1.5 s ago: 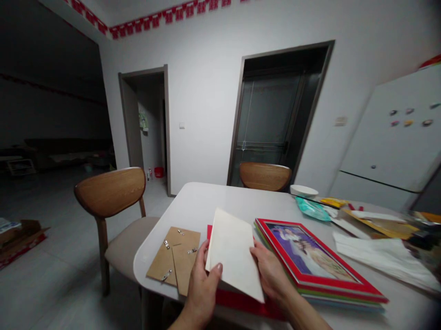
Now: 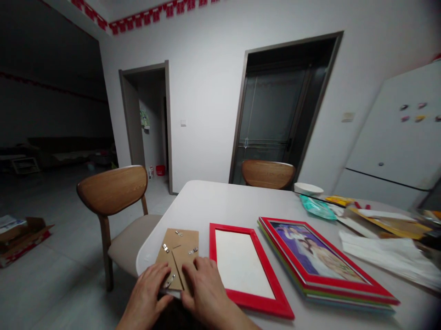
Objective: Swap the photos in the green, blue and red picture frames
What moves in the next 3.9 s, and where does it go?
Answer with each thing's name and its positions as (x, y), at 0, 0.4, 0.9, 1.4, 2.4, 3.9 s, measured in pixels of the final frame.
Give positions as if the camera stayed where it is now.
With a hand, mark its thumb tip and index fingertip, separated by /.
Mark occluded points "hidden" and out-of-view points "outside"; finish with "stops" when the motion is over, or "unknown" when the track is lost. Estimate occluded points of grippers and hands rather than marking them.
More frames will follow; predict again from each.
red picture frame for the red-dress wedding photo: (243, 265) (243, 265) (235, 259) (233, 261) (235, 261) (230, 264)
brown backing board with stand: (177, 258) (217, 254) (234, 258) (232, 260) (232, 261) (230, 266)
left hand: (166, 295)/(172, 270) (218, 289)/(214, 259) (230, 282)/(233, 274) (236, 312)/(229, 286) (228, 309)/(223, 288) (229, 316)/(224, 289)
right hand: (185, 293)/(184, 274) (243, 282)/(231, 263) (258, 287)/(248, 266) (250, 281)/(242, 272) (246, 254)/(244, 256) (224, 232)/(225, 235)

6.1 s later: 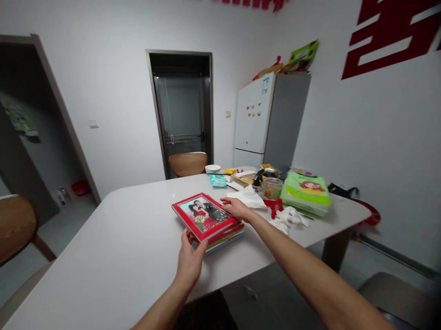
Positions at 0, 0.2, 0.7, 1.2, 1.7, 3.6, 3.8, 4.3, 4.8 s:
red picture frame for the red-dress wedding photo: (204, 215) (197, 217) (140, 216) (112, 220) (112, 220) (137, 295) (142, 290) (147, 284) (142, 286)
brown backing board with stand: hidden hidden hidden hidden hidden (142, 293) (146, 287) (151, 283) (147, 284)
red-dress wedding photo with white back: (204, 214) (194, 217) (132, 215) (90, 221) stops
red picture frame with purple photo: (222, 233) (222, 233) (154, 237) (135, 218) stops
green picture frame: (224, 240) (224, 240) (149, 242) (93, 252) stops
blue picture frame: (225, 244) (225, 244) (155, 245) (121, 253) (121, 253) hidden hidden hidden hidden
left hand: (205, 238)/(195, 227) (204, 246)/(190, 226) (134, 244)/(129, 222) (110, 227)/(104, 220) (119, 218)/(116, 196) unknown
right hand: (219, 204)/(219, 202) (220, 212)/(219, 215) (167, 217)/(163, 218) (161, 205)/(166, 192) (122, 213)/(125, 194) (161, 260)/(167, 238) (170, 257)/(167, 241) (170, 263)/(165, 260) (156, 253)/(154, 251)

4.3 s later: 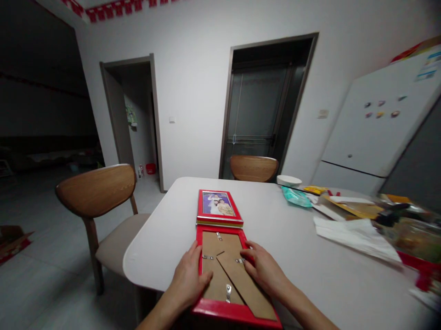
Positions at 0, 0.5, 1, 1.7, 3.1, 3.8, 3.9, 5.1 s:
red picture frame for the red-dress wedding photo: (227, 270) (224, 268) (223, 268) (222, 268) (231, 275) (231, 275) (231, 275) (246, 269)
brown backing board with stand: (227, 270) (222, 269) (220, 268) (220, 268) (193, 258) (166, 257) stops
red-dress wedding photo with white back: (217, 199) (217, 199) (217, 199) (217, 199) (217, 199) (226, 272) (226, 272) (247, 266)
left hand: (210, 274)/(204, 247) (202, 268)/(200, 245) (201, 268)/(200, 244) (201, 268)/(201, 244) (182, 242)/(182, 249) (155, 243)/(153, 237) (155, 243)/(151, 234) (260, 304)/(248, 254)
right hand: (247, 261)/(239, 256) (232, 245)/(227, 241) (218, 239)/(214, 237) (213, 261)/(208, 257) (233, 252)/(231, 242) (230, 268)/(226, 273) (229, 270)/(224, 273) (256, 244)/(251, 230)

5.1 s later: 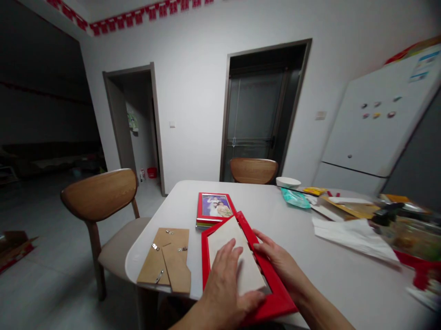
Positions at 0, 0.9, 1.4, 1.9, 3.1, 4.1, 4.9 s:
red picture frame for the red-dress wedding photo: (241, 266) (247, 273) (245, 273) (236, 271) stops
brown backing board with stand: (167, 258) (167, 258) (167, 258) (167, 258) (167, 258) (167, 258) (175, 251)
red-dress wedding photo with white back: (235, 258) (210, 266) (212, 265) (200, 231) (245, 270) (233, 269) (234, 264)
left hand: (256, 300)/(244, 253) (190, 282)/(189, 262) (203, 308)/(216, 272) (185, 247)/(189, 236) (231, 317)/(229, 281) (222, 325)/(225, 283) (169, 284)/(170, 261)
right hand: (252, 243)/(248, 230) (266, 258)/(266, 250) (264, 260)/(263, 253) (227, 265)/(223, 272) (251, 255)/(245, 241) (235, 257)/(233, 251) (194, 269)/(188, 248)

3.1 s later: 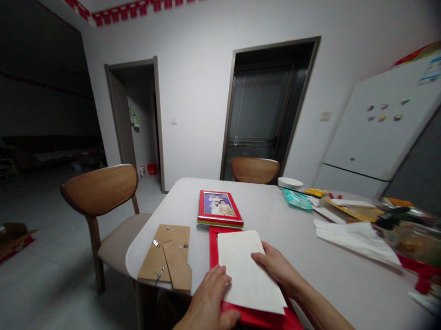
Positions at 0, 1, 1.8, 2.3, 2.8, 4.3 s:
red picture frame for the red-dress wedding photo: (247, 276) (247, 276) (247, 276) (247, 276) (230, 265) (230, 263)
brown backing board with stand: (167, 255) (167, 255) (178, 249) (232, 268) (230, 265) (228, 263)
red-dress wedding photo with white back: (247, 270) (235, 269) (237, 264) hidden hidden hidden
left hand: (233, 316)/(231, 281) (223, 324)/(226, 282) (169, 282)/(171, 259) (230, 303)/(228, 284) (230, 322)/(226, 287) (232, 319)/(225, 291)
right hand: (254, 255)/(247, 241) (237, 257)/(235, 250) (195, 268)/(190, 246) (257, 288)/(248, 274) (250, 274)/(244, 268) (234, 284)/(224, 272)

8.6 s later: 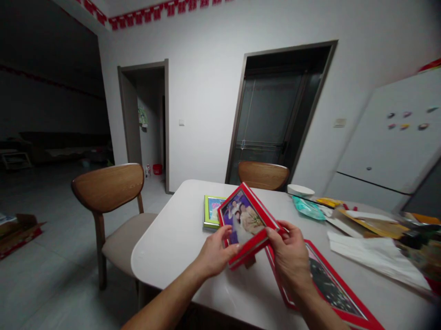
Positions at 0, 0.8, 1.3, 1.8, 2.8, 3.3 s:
red picture frame with purple photo: (246, 223) (235, 273) stops
left hand: (238, 246)/(232, 226) (209, 272)/(206, 244) (206, 278)/(205, 249) stops
right hand: (266, 227)/(273, 220) (214, 311)/(202, 298) (251, 264)/(246, 261) (238, 257)/(234, 256) (226, 241)/(222, 238) (240, 301)/(230, 292)

